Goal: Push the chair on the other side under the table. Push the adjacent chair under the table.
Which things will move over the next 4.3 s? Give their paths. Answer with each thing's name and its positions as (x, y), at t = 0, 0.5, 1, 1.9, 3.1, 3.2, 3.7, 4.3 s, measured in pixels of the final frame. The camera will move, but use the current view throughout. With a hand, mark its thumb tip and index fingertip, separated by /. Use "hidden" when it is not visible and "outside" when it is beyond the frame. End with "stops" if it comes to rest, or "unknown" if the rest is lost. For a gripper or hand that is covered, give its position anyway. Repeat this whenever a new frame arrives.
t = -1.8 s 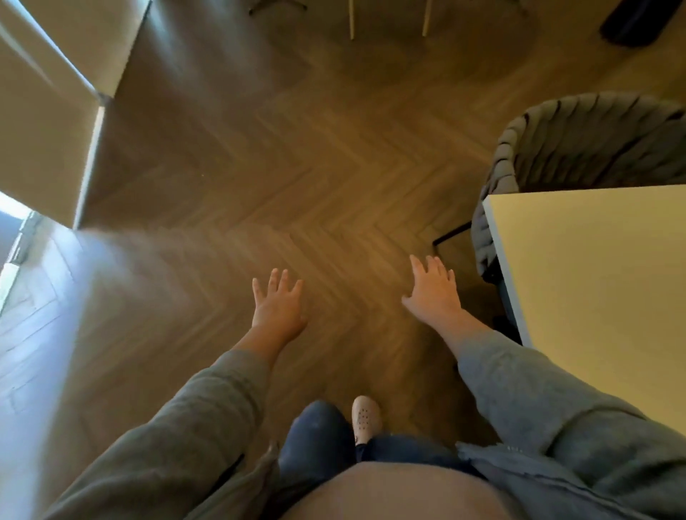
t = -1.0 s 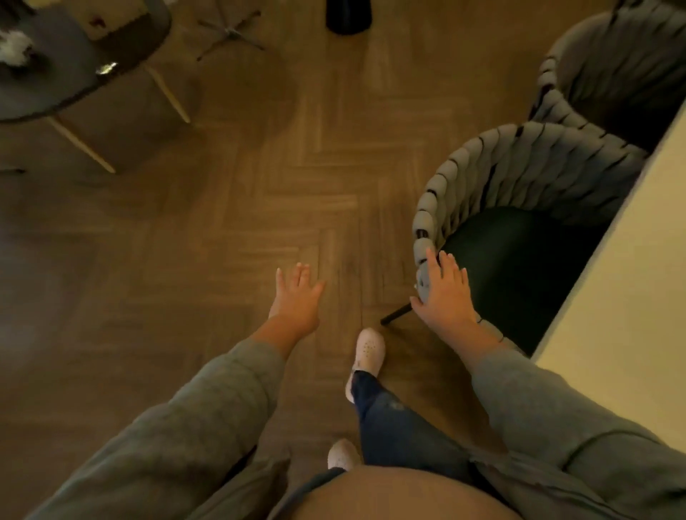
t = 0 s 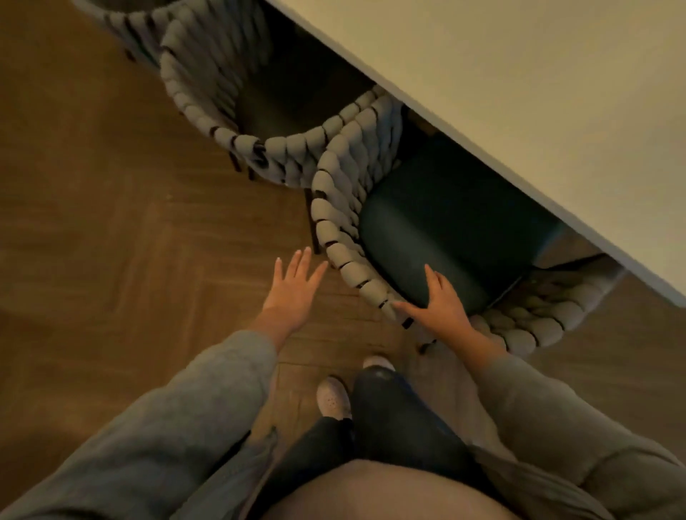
woven gray chair with green seat: (445, 231) (441, 235) (437, 248) (456, 255) (489, 272) (489, 272) (489, 272) hidden
left hand: (303, 300)/(324, 255) (327, 230)/(351, 232) (326, 252)/(339, 254) (349, 259)/(363, 260) (267, 206)/(294, 172) (236, 186)/(261, 150) (175, 117)/(194, 78) (108, 49)/(114, 12)
right hand: (394, 302)/(429, 266) (375, 323)/(404, 302) (399, 331)/(397, 322) (425, 340)/(422, 325) (299, 218)/(331, 181) (275, 193)/(304, 156) (221, 134)/(240, 99) (144, 38)/(150, 1)

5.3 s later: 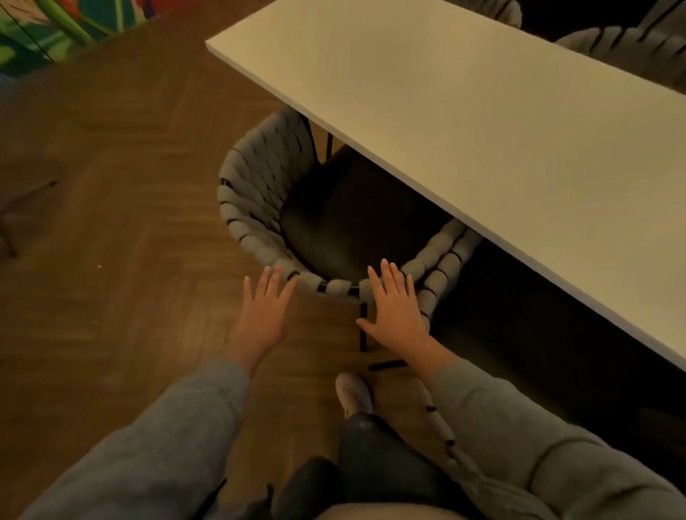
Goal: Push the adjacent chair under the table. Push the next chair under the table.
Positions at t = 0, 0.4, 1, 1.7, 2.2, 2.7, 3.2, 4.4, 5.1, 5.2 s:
woven gray chair with dark gray seat: (338, 212) (335, 207) (317, 204) (246, 209) (248, 168) (256, 153) (258, 155) (301, 191) stops
woven gray chair with dark gray seat: (541, 348) (541, 348) (541, 348) (541, 348) (541, 348) (541, 348) (541, 348) (520, 370) (490, 388) (478, 389)
left hand: (286, 319)/(292, 270) (245, 246)/(275, 225) (239, 236)/(258, 234) (160, 249)/(184, 248) (166, 195)/(190, 198) (180, 173)/(198, 179) (179, 184)/(205, 188) (412, 419)/(440, 399) (383, 448)/(404, 442) (368, 460)/(392, 454)
right hand: (356, 316)/(372, 263) (305, 293)/(317, 257) (303, 281)/(306, 279) (222, 289)/(227, 287) (225, 235)/(229, 230) (236, 212)/(240, 211) (230, 218)/(238, 199) outside/(531, 482) outside outside

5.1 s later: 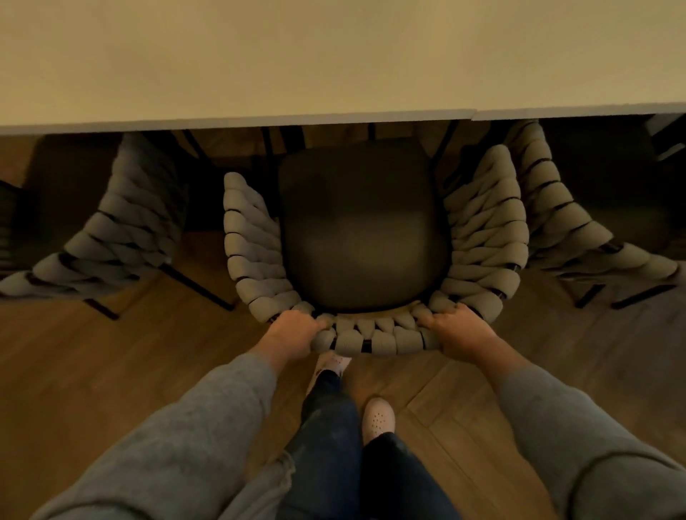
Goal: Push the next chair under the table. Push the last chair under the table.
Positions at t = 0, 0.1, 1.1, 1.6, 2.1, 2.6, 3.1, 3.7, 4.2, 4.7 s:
woven gray chair with dark gray seat: (370, 241) (364, 249) (329, 220) (320, 217) (295, 215) stops
woven gray chair with dark gray seat: (606, 193) (606, 193) (606, 193) (606, 193) (606, 193) (606, 193) (615, 200) (614, 229) (601, 210) (590, 202)
left hand: (311, 337)/(325, 320) (307, 354)/(324, 335) (250, 282)/(271, 265) (263, 300)/(268, 265) (432, 233)/(429, 213) (627, 274)/(615, 227) (637, 273)/(618, 253) (652, 326)/(631, 310) (625, 293)/(610, 276) (601, 267)/(595, 254)
right hand: (437, 334)/(420, 318) (437, 343)/(415, 324) (368, 281)/(356, 274) (358, 289)/(345, 264) (491, 250)/(506, 214) outside outside outside outside outside

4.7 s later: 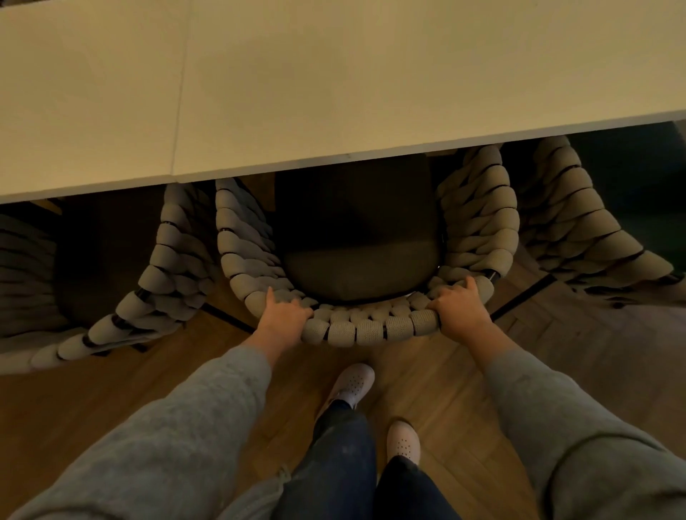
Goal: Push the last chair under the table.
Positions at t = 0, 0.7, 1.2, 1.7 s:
left hand: (301, 326)/(312, 309) (298, 331)/(310, 316) (299, 323)/(312, 311) (322, 350)/(312, 311)
right hand: (436, 314)/(430, 313) (432, 320)/(423, 316) (436, 324)/(428, 322) (439, 331)/(426, 312)

